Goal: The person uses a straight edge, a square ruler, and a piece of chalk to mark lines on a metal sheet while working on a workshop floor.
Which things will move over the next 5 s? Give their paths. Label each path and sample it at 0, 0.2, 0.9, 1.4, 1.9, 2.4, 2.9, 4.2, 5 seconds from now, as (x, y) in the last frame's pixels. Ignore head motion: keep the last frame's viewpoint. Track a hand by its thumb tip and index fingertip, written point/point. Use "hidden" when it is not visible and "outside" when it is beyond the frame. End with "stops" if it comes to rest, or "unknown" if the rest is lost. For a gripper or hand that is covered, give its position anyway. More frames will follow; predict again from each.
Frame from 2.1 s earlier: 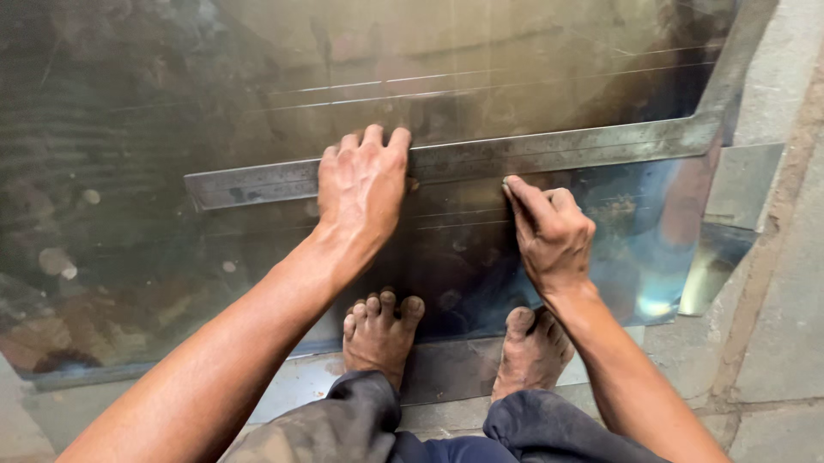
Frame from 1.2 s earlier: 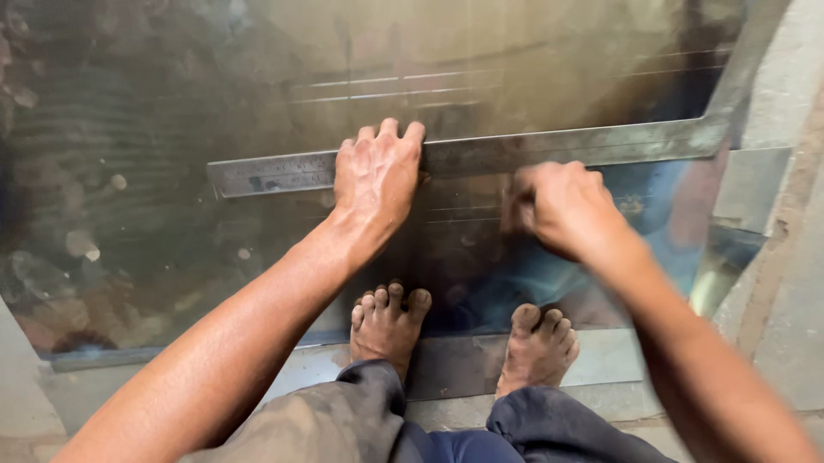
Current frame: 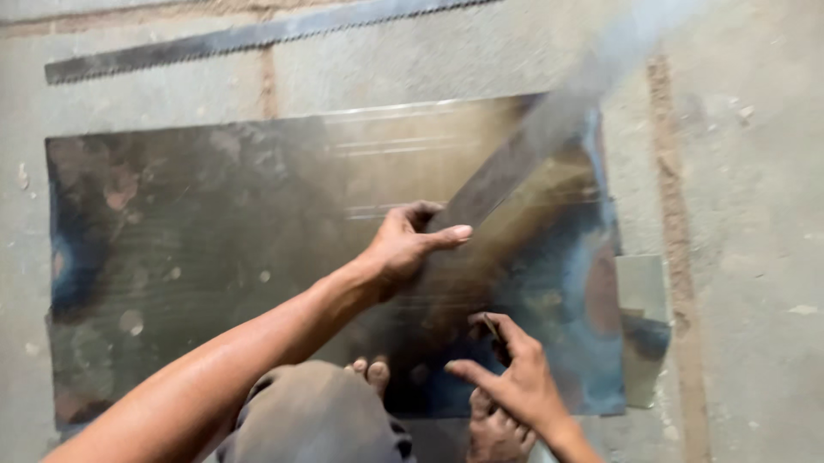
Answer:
L-shaped steel square ruler: (528, 148) (542, 154) (503, 292) (442, 213) (437, 198) (448, 203) (469, 212) (458, 206) (467, 206)
small piece of marking chalk: (491, 327) (581, 349) outside (446, 420) (445, 419) (445, 420) (517, 273) (491, 334) (463, 410)
left hand: (465, 235)/(458, 222) (555, 253)/(546, 218) (443, 139)/(477, 125) (439, 46)/(471, 46) (413, 35)/(458, 44) (427, 30)/(471, 39) (437, 38)/(490, 30) (456, 74)/(475, 29) (475, 26)/(510, 28)
right hand: (454, 364)/(482, 322) (503, 353)/(548, 311) (505, 414)/(540, 413) (411, 378)/(444, 372) (411, 380)/(442, 375) (413, 383)/(442, 376) (524, 292)/(527, 270) (481, 346)/(498, 325) (431, 369)/(458, 370)

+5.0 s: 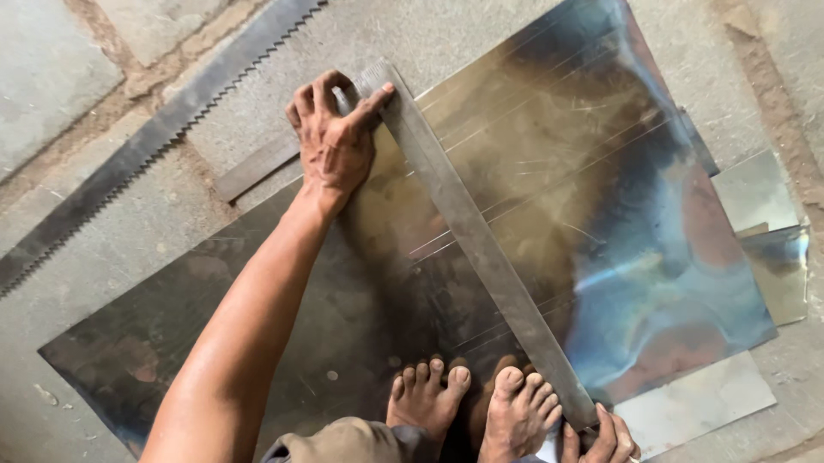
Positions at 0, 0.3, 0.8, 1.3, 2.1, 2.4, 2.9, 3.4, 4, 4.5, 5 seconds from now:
L-shaped steel square ruler: (484, 252) (480, 253) (484, 246) (486, 244) (492, 243) (504, 253) (504, 251) (497, 242) (500, 243) (511, 247) (483, 220)
small piece of marking chalk: (633, 459) outside outside (530, 243) (612, 343) outside outside outside outside (602, 336) (618, 319)
left hand: (365, 112)/(392, 91) (372, 118)/(403, 100) (363, 119)/(400, 95) (419, 152)/(384, 79) (420, 144)/(404, 88) (379, 114)/(400, 87) (394, 109)/(419, 89) (383, 113)/(417, 94) (395, 111)/(420, 97) (454, 173)/(415, 76) (424, 155)/(374, 74)
right hand: (570, 422)/(602, 411) (567, 429)/(599, 417) (575, 434)/(602, 415) (547, 271)/(540, 234) (620, 375)/(617, 336) (589, 448)/(618, 427) (590, 432)/(623, 417) (589, 436)/(619, 413) (587, 433)/(618, 410) (613, 354)/(609, 328) (479, 165)/(461, 124)

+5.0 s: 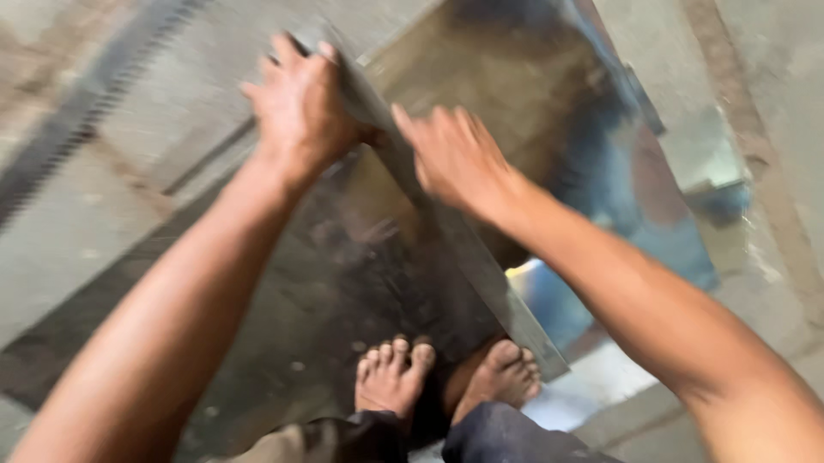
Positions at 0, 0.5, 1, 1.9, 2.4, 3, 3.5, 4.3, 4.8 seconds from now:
L-shaped steel square ruler: (438, 212) (481, 211) outside (247, 220) (304, 196) (272, 197) stops
small piece of marking chalk: (564, 304) (582, 285) (376, 289) (408, 110) (373, 152) (310, 191) (371, 302) (319, 242) (287, 205)
left hand: (376, 145)/(320, 58) (348, 83)/(340, 18) (319, 245)/(306, 228) (208, 280)/(176, 248) (246, 262)/(217, 251) (234, 260)/(200, 244) (237, 259)/(199, 241) (220, 249)/(203, 243) (238, 256)/(204, 241)
right hand: (432, 156)/(413, 113) (570, 298)/(581, 280) (380, 295)/(372, 279) (346, 159)/(344, 105) (398, 162)/(363, 124) (323, 197)/(309, 184) (363, 279)/(356, 275) (360, 270)/(362, 256) (300, 212)/(288, 200)

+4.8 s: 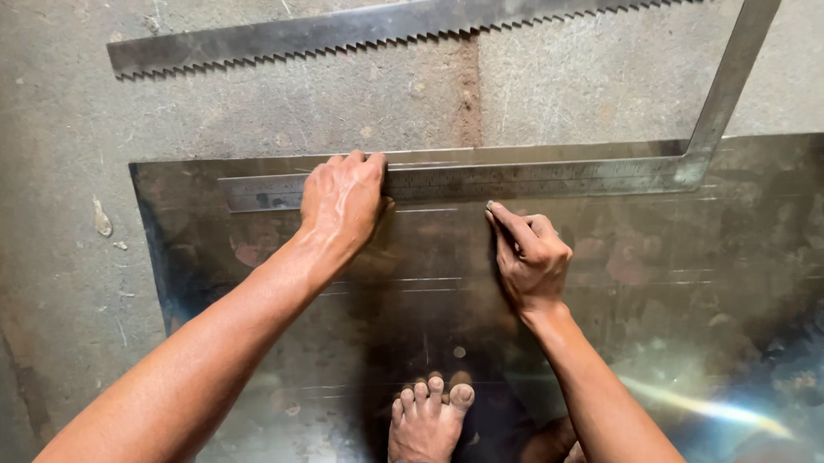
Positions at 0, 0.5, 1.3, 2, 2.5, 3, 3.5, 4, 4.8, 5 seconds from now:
L-shaped steel square ruler: (470, 181) (463, 223) (421, 325) (469, 291) (466, 295) (483, 289) (491, 288) stops
small piece of marking chalk: (491, 206) (509, 412) (572, 399) (587, 276) (569, 316) (534, 307) (513, 376) (527, 312) (513, 311) (509, 311)
left hand: (389, 203)/(374, 171) (390, 244)/(388, 214) (331, 319)/(331, 282) (389, 316)/(377, 278) (406, 315)/(399, 279) (416, 310)/(407, 273) (420, 309)/(411, 278) (423, 310)/(413, 276) (420, 312)/(408, 285) (418, 311)/(406, 285)
right hand: (494, 218)/(497, 203) (517, 438)/(516, 415) (564, 425)/(588, 378) (560, 307)/(592, 274) (568, 333)/(572, 300) (536, 318)/(541, 304) (517, 373)/(516, 359) (526, 315)/(528, 304) (513, 321)/(515, 309) (508, 317)/(509, 306)

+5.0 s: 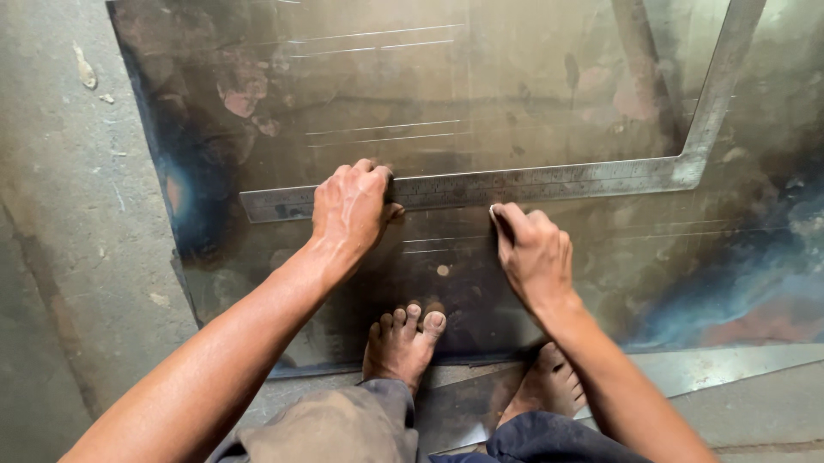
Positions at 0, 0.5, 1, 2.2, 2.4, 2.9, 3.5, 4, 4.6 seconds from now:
L-shaped steel square ruler: (476, 188) (481, 302) (461, 232) (503, 192) (508, 205) (502, 227) (501, 212) (503, 197) (502, 206)
small piece of marking chalk: (494, 211) (563, 353) (615, 356) (509, 400) (495, 406) (495, 409) (496, 412) (490, 410) (488, 404)
left hand: (397, 211)/(382, 184) (398, 373)/(387, 355) (471, 308)/(416, 304) outside outside (504, 20)/(574, 5) (517, 5)/outside outside outside
right hand: (493, 217)/(495, 205) (569, 361)/(571, 352) (619, 364)/(618, 349) (517, 368)/(529, 359) (459, 364)/(494, 363) (463, 377)/(490, 380) (462, 371)/(492, 373) (456, 368)/(490, 368) (454, 368)/(487, 365)

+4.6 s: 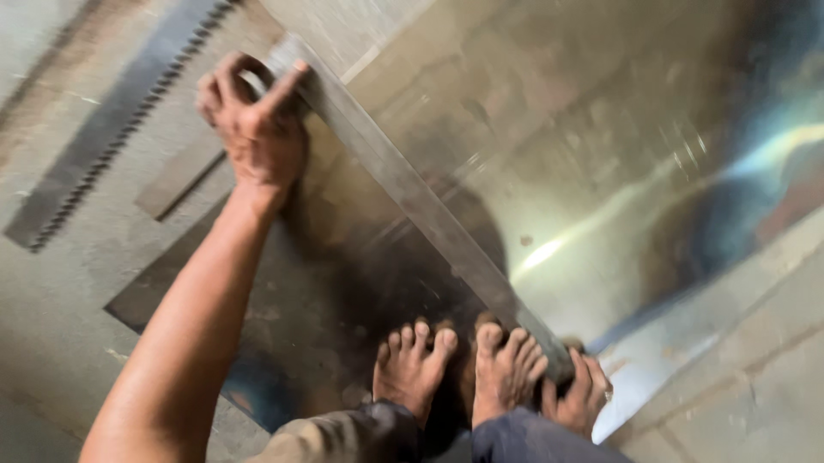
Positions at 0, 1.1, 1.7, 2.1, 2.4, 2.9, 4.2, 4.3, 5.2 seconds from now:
L-shaped steel square ruler: (431, 219) (437, 193) (443, 200) (441, 204) (437, 199) (433, 183) (441, 194) (454, 183) (460, 182)
small piece of marking chalk: (606, 395) hidden (616, 369) (611, 370) (609, 363) (610, 356) (578, 268) (583, 279) (632, 368)
left hand: (278, 105)/(304, 71) (369, 140)/(314, 58) (281, 89)/(294, 46) (284, 77)/(303, 37) (285, 73)/(306, 39) (278, 73)/(305, 36) (347, 97)/(297, 24) (299, 58)/(310, 14) (313, 42)/(332, 6)
right hand: (547, 379)/(574, 356) (564, 330)/(535, 285) (553, 352)/(581, 332) (548, 352)/(576, 332) (545, 350)/(573, 326) (549, 344)/(575, 318) (581, 288)/(582, 254) (584, 323)/(596, 295) (566, 344)/(596, 326)

